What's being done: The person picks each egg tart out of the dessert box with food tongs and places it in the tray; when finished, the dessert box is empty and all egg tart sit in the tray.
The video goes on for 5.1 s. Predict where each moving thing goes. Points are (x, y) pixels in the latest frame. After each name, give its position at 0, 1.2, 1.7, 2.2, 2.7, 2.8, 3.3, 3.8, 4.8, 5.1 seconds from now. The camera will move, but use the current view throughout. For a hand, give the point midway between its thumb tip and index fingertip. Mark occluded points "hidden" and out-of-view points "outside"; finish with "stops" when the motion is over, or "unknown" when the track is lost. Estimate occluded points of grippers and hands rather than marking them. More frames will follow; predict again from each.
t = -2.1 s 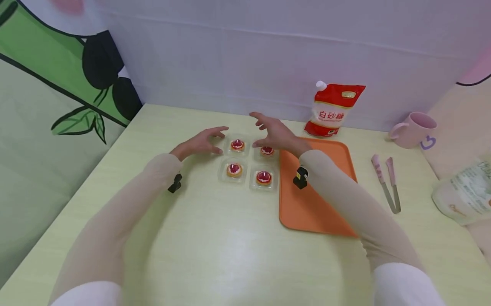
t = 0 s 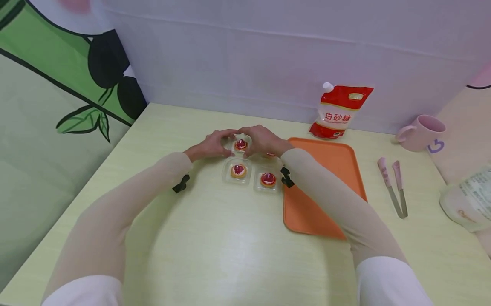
clear plastic dessert box lid: (241, 144) (241, 142) (241, 142) (246, 137) (251, 130) (249, 128) (245, 122) (246, 121) (244, 120) (241, 114)
left hand: (230, 143) (230, 143) (230, 142) (230, 142) (231, 143) (230, 142) (228, 142) (217, 119) (230, 110) (227, 107)
right hand: (233, 145) (232, 143) (232, 143) (241, 138) (244, 131) (242, 128) (243, 112) (245, 109) (245, 107) (245, 103)

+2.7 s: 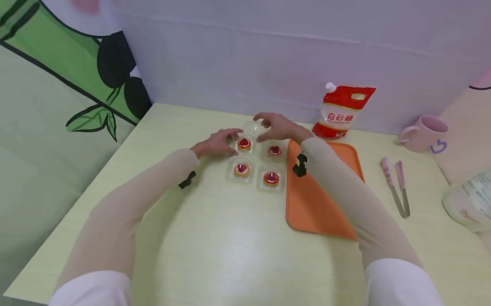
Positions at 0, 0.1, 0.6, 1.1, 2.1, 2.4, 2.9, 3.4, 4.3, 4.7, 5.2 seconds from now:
clear plastic dessert box lid: (255, 129) (253, 128) (249, 122) (249, 120) (247, 119) (245, 114) (244, 106) (244, 110) (240, 121) (241, 122) (243, 125)
left hand: (234, 142) (234, 142) (232, 141) (221, 118) (234, 110) (231, 107) (228, 104) (228, 109) (226, 117) (227, 120) (228, 123)
right hand: (248, 131) (245, 128) (247, 112) (248, 109) (248, 107) (248, 103) (247, 105) (245, 109) (242, 119) (243, 121) (244, 124)

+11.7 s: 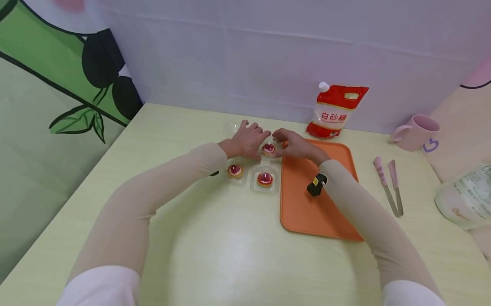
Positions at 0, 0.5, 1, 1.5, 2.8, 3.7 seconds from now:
clear plastic dessert box lid: (270, 146) (279, 143) (291, 146) (290, 143) (280, 131) (277, 128)
left hand: (258, 147) (260, 146) (261, 148) (260, 148) (270, 119) (264, 113)
right hand: (265, 145) (276, 142) (284, 145) (286, 144) (280, 126) (280, 117)

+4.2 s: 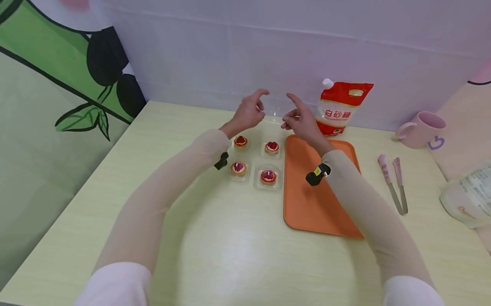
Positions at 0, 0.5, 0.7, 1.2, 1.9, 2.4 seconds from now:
clear plastic dessert box lid: (275, 111) (275, 114) (275, 117) (274, 125) stops
left hand: (259, 103) (259, 111) (259, 113) (261, 118) (262, 122) (260, 119)
right hand: (279, 106) (278, 112) (277, 114) (276, 121) (276, 124) (279, 121)

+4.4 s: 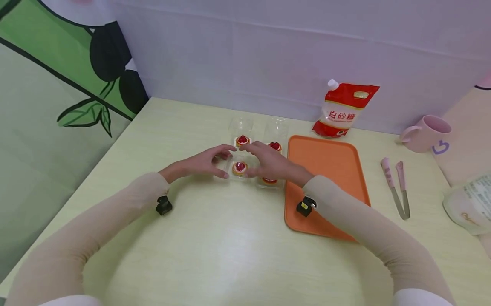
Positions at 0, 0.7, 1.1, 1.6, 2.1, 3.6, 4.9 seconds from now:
clear plastic dessert box lid: (239, 168) (239, 168) (240, 167) (240, 167) (239, 167) (240, 163) (246, 144)
right hand: (234, 163) (232, 167) (229, 168) (231, 167) (230, 167) (231, 163) (244, 140)

